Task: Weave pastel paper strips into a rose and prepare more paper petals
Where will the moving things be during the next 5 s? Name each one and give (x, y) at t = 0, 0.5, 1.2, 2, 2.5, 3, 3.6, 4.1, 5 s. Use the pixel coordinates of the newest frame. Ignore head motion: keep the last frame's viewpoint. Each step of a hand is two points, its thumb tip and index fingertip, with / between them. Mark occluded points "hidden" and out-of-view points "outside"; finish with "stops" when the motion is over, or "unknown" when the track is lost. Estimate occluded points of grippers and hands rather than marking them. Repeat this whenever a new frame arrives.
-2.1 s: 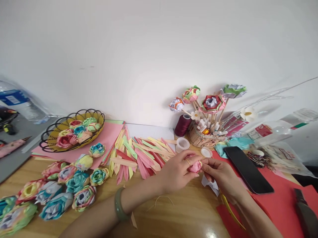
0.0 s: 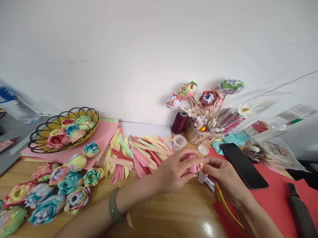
pink and yellow paper rose: (194, 164) (190, 157) (191, 161) (194, 164) (191, 158) (192, 160) (192, 161) (193, 163) (186, 160)
left hand: (196, 174)/(209, 161) (196, 166)/(195, 146) (195, 170)/(200, 151) (195, 171)/(205, 154) (196, 169)/(196, 146) (196, 170)/(199, 149) (196, 171)/(199, 149) (195, 171)/(202, 152) (180, 144)/(193, 155)
right hand: (196, 166)/(201, 169) (203, 157)/(201, 163) (197, 160)/(196, 161) (198, 161)/(196, 163) (204, 158)/(201, 164) (201, 162)/(195, 160) (200, 161)/(195, 161) (197, 164)/(199, 169) (201, 164)/(195, 162)

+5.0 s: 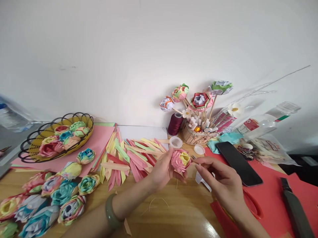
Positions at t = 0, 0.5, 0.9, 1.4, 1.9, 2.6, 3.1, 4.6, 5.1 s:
pink and yellow paper rose: (181, 161) (178, 163) (178, 161) (161, 134) (159, 130) (158, 164) (160, 168) stops
left hand: (174, 145)/(188, 155) (173, 147)/(182, 163) (169, 144)/(185, 159) (152, 124)/(168, 125) (151, 121)/(164, 120) (151, 151)/(161, 153) (155, 161)/(159, 148) (159, 167)/(163, 156) (159, 165)/(164, 157)
right hand: (195, 164)/(190, 163) (187, 171)/(184, 172) (192, 163)/(192, 152) (144, 224)/(142, 214) (127, 224)/(119, 195) (166, 171)/(164, 168) (165, 177)/(164, 178) (168, 174)/(167, 178) (165, 174)/(165, 180)

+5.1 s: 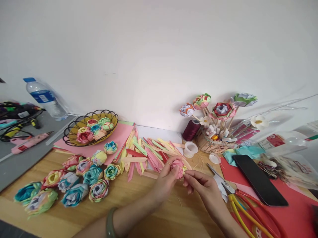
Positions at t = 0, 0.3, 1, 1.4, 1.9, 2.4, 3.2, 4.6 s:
left hand: (180, 165)/(182, 159) (182, 169)/(182, 161) (181, 166)/(180, 160) (182, 167)/(182, 160) (184, 170)/(183, 161) (182, 167)/(180, 160) (181, 167)/(181, 160) (185, 170)/(182, 161)
right hand: (184, 174)/(182, 181) (186, 175)/(183, 179) (188, 171)/(183, 172) (185, 173)/(184, 177) (186, 175)/(185, 180) (188, 171)/(185, 178) (186, 172)/(184, 181) (187, 176)/(185, 177)

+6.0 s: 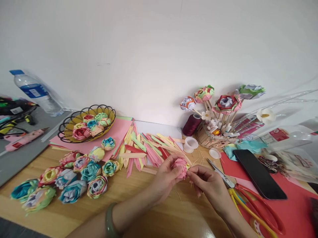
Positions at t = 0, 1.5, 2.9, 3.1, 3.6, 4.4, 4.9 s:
left hand: (184, 166)/(184, 158) (185, 166)/(184, 159) (185, 166)/(184, 159) (186, 168)/(186, 160) (174, 155)/(186, 159) (171, 156)/(183, 161) (174, 159)/(184, 165)
right hand: (185, 170)/(187, 179) (186, 169)/(184, 175) (185, 169)/(183, 174) (185, 170)/(188, 178) (194, 169)/(191, 172) (185, 178)/(181, 176) (186, 179)/(182, 183)

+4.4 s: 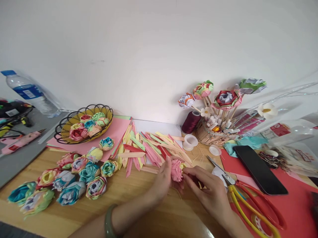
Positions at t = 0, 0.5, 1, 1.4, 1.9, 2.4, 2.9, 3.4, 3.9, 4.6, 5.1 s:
left hand: (169, 154)/(183, 159) (173, 157)/(184, 163) (174, 157)/(184, 172) (176, 158)/(184, 169) (175, 157)/(183, 167) (177, 158)/(183, 170) (177, 159)/(181, 171) (177, 159)/(181, 172) (176, 158)/(180, 170) (175, 158)/(182, 167) (172, 156)/(181, 164)
right hand: (185, 176)/(181, 175) (185, 178)/(182, 182) (185, 177)/(183, 184) (185, 177)/(183, 185) (184, 176)/(181, 183) (182, 175)/(178, 189) (183, 178)/(181, 186) (179, 178)/(180, 187) (182, 177)/(176, 187) (182, 176)/(179, 188) (182, 178)/(179, 187)

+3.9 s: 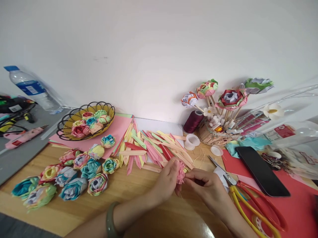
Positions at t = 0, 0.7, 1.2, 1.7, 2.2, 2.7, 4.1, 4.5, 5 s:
left hand: (178, 157)/(182, 170) (177, 157)/(183, 166) (173, 155)/(182, 163) (177, 157)/(185, 165) (178, 158)/(184, 164) (176, 158)/(184, 165) (179, 160)/(185, 167) (176, 157)/(185, 165) (169, 151)/(187, 163)
right hand: (183, 176)/(177, 187) (183, 176)/(180, 187) (184, 177)/(180, 186) (185, 173)/(183, 188) (186, 178)/(182, 183) (185, 176)/(178, 184) (185, 178)/(186, 188) (184, 176)/(185, 185) (192, 181)/(188, 180)

